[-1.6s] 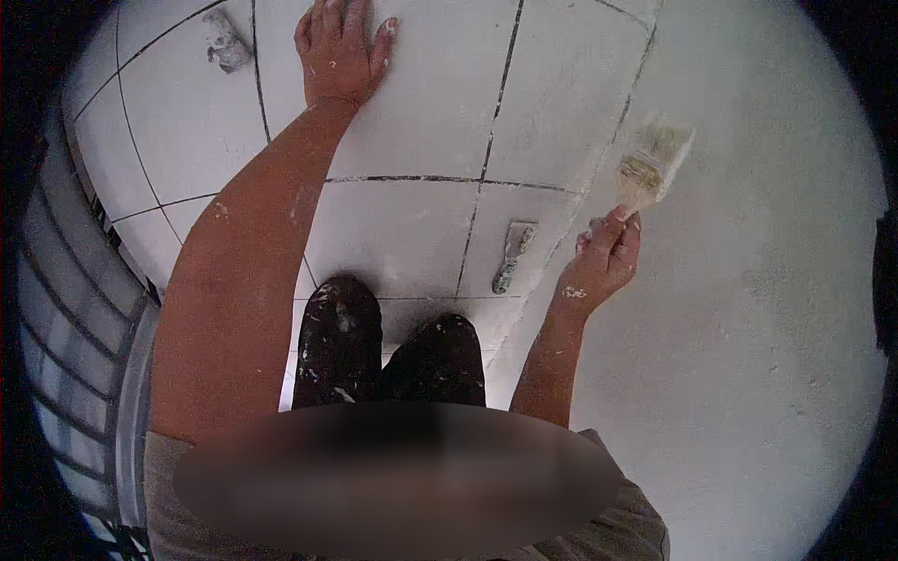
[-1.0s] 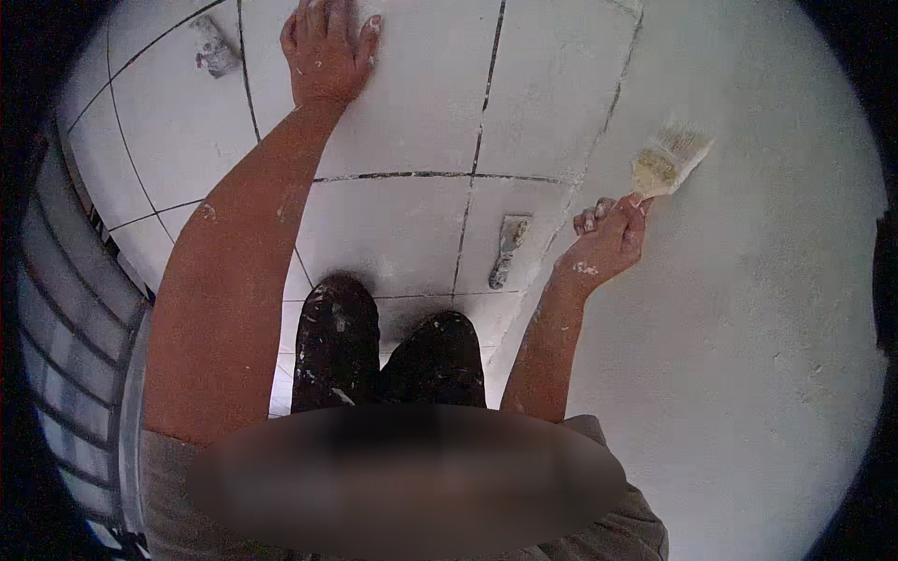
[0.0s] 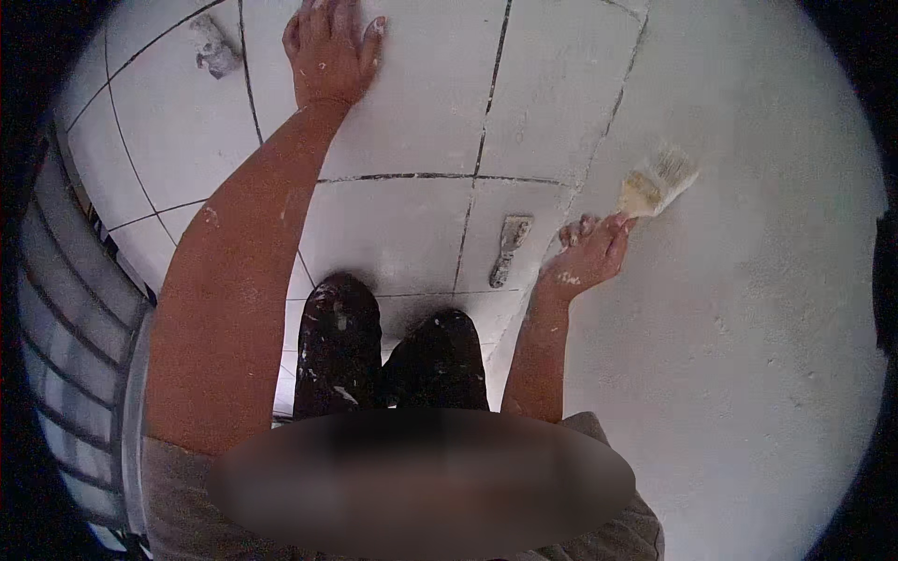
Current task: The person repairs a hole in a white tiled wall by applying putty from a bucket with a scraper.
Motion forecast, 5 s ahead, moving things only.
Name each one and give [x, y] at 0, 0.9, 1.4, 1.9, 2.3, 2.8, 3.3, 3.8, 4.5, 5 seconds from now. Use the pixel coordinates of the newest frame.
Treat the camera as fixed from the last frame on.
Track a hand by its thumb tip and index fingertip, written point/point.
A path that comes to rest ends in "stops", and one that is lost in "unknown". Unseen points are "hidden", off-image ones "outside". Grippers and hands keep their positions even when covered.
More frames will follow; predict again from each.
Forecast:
paintbrush with pale handle: [643, 194] [581, 237] [524, 247] [553, 250] [582, 290] [541, 289] [449, 415] [460, 354] [513, 360] [582, 403]
right hand: [621, 216]/[620, 202] [555, 266]/[549, 260] [514, 283]/[521, 264] [573, 293]/[550, 272] [606, 338]/[580, 310] [542, 340]/[521, 314] [431, 424]/[419, 411] [434, 376]/[454, 366] [479, 392]/[489, 354] [534, 411]/[556, 401]

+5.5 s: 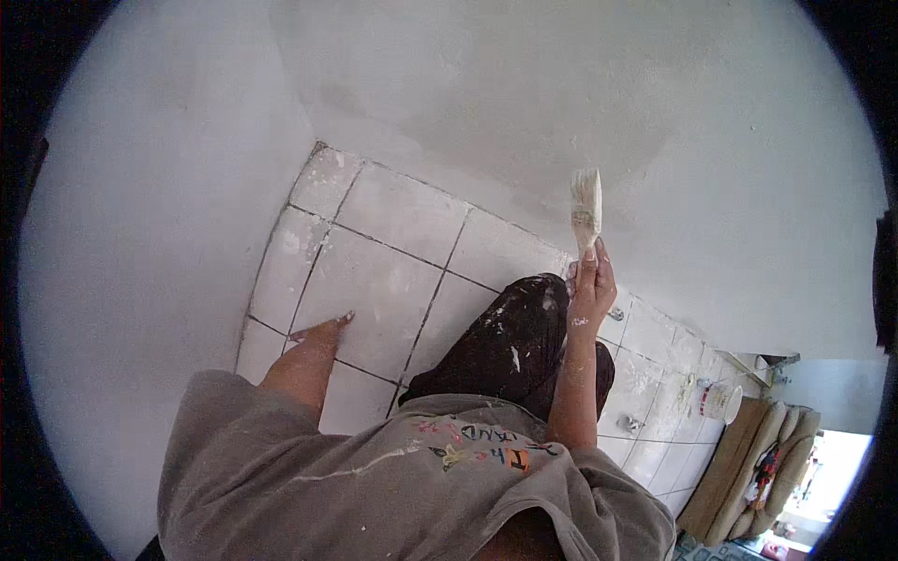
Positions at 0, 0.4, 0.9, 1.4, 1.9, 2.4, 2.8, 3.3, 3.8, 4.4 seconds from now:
paintbrush with pale handle: [585, 222] [593, 191] [616, 223] [661, 254] [505, 254] [500, 244] [495, 236] [550, 278] [674, 373] [674, 369]
right hand: [593, 254]/[594, 240] [595, 220]/[586, 215] [612, 254]/[602, 244] [654, 283]/[643, 275] [521, 279]/[520, 263] unknown

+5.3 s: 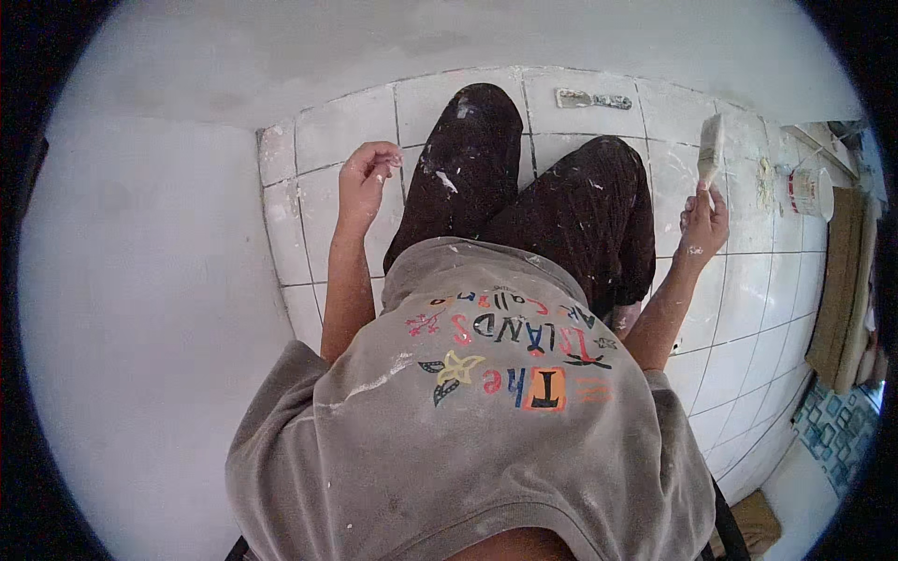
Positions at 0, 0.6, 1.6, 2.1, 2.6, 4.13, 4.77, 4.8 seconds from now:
paintbrush with pale handle: [709, 160] [717, 170] [489, 24] outside outside outside outside outside
left hand: [384, 165]/[394, 151] [390, 167]/[384, 158] [352, 240]/[311, 277] [358, 243]/[316, 280] stops
right hand: [700, 183]/[701, 182] [715, 194]/[705, 188] [514, 52]/[507, 51] [433, 25]/outside [470, 37]/[486, 30] unknown

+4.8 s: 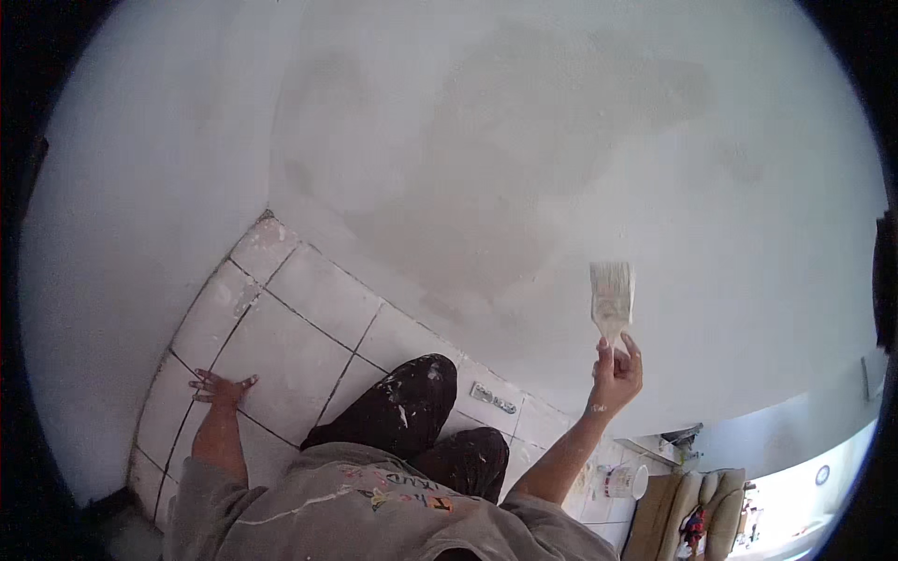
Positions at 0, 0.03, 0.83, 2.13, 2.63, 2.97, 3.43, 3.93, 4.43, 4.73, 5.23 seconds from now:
paintbrush with pale handle: [610, 310] [611, 325] [485, 414] [486, 414] [487, 419] [490, 415] [484, 409] hidden hidden hidden hidden
left hand: [254, 380]/[195, 371] [254, 380]/[195, 370] [472, 227]/[468, 180] [367, 291]/[403, 279] [426, 218]/[420, 180] [426, 248]/[425, 224] [406, 297]/[407, 277] [447, 322]/[456, 301] [436, 273]/[440, 246] [504, 297]/[508, 275] [497, 328]/[503, 304]
right hand: [604, 343]/[619, 335] [599, 357]/[613, 350] [480, 429]/[476, 429] [479, 427]/[477, 427] [482, 431]/[479, 430] [482, 427]/[479, 426] [479, 424]/[477, 426] [481, 427]/[478, 428] [493, 425]/[487, 425] [496, 423]/[490, 430] [484, 420]/[484, 416]

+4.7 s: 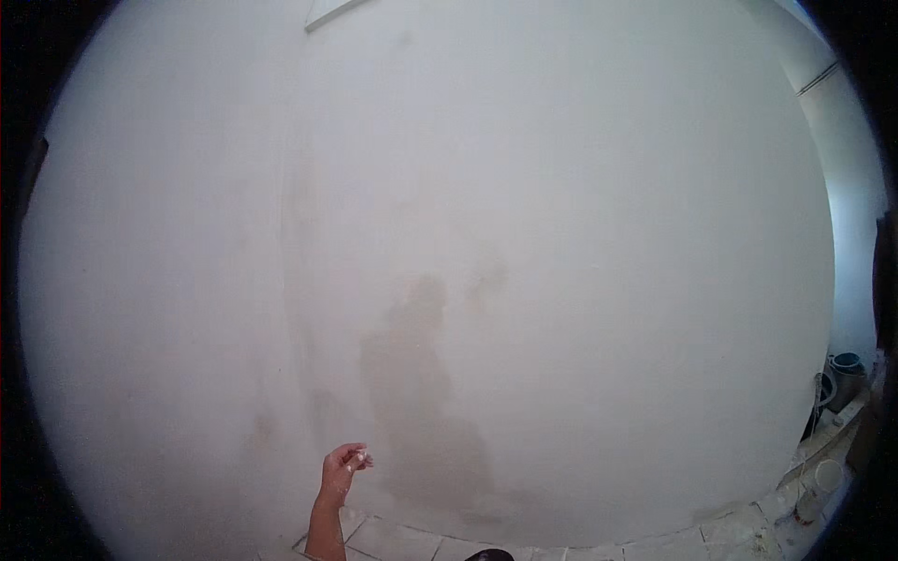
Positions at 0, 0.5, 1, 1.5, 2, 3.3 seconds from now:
left hand: [357, 452]/[360, 443] [331, 454]/[333, 445] [386, 504]/[392, 504] outside outside outside

